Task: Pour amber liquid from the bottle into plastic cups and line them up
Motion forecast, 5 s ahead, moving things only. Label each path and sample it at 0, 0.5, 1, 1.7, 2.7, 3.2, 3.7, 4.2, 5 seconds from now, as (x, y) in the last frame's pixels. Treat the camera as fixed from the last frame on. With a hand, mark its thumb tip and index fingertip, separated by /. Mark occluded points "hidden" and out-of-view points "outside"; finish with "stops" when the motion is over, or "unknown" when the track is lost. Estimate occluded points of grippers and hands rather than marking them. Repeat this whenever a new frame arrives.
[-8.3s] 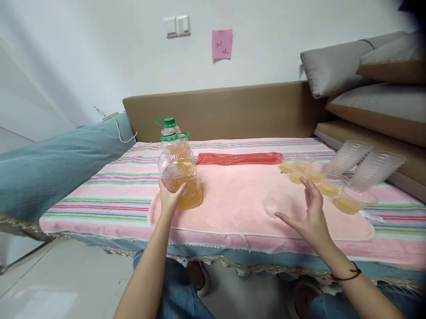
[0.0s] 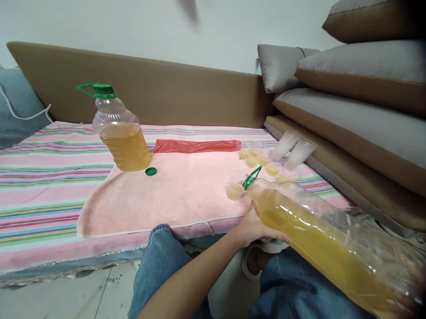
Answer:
large uncapped bottle of amber liquid: (329, 244) (322, 235) (270, 212) (133, 165) (121, 168) (112, 165) stops
small clear plastic cup: (234, 190) (234, 190) (234, 190) (234, 190) (234, 190) (234, 190) (234, 190) (234, 185) (260, 166)
left hand: (294, 247)/(275, 197) (290, 236)/(267, 186) (259, 239)/(230, 168) (129, 178)/(75, 147) (122, 179)/(62, 151) (123, 177)/(15, 144) (234, 197)/(221, 178) (244, 190)/(234, 176) (267, 170)/(259, 161)

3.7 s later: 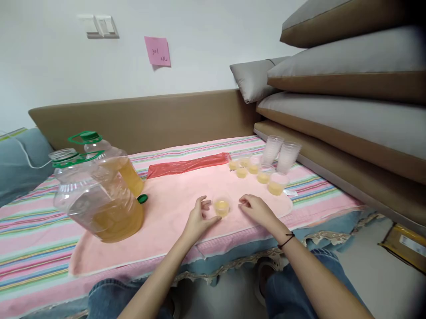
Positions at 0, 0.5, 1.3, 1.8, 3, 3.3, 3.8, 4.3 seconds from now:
small clear plastic cup: (222, 207) (221, 202) (250, 177) (250, 181) stops
stack of clear plastic cups: (288, 158) (288, 158) (288, 158) (288, 158) (283, 161) (216, 221) (191, 208) (178, 202)
small clear plastic cup: hidden hidden hidden hidden hidden hidden (217, 228) (222, 198)
left hand: (220, 216)/(208, 196) (231, 207)/(221, 193) (257, 180)/(248, 172) (255, 180)/(241, 174) (193, 196)/(195, 201) (199, 215)/(188, 198) (189, 205)/(172, 194) (175, 202)/(159, 192)
right hand: (242, 204)/(239, 202) (245, 206)/(244, 206) (250, 209)/(252, 210) (252, 209)/(254, 208) (277, 176)/(278, 169) (222, 235)/(220, 223) (216, 238)/(216, 225) (217, 205)/(227, 181)

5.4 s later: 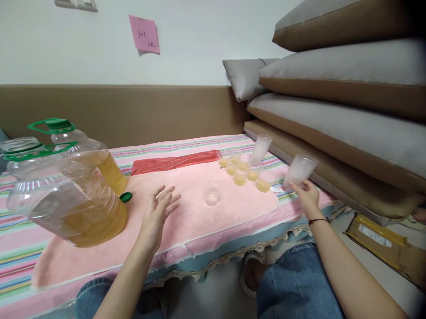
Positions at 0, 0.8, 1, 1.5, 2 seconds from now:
large uncapped bottle of amber liquid: (68, 199) (68, 199) (68, 199) (77, 203) (71, 205)
stack of clear plastic cups: (299, 173) (290, 176) stops
left hand: (169, 191)/(165, 186) (121, 208)/(87, 199) (34, 222)/outside (91, 216)/(45, 206) (71, 215)/(31, 212)
right hand: (289, 182)/(296, 181) (300, 176)/(324, 172) (262, 185)/(271, 174) (190, 252)/(181, 246) (179, 246)/(170, 240)

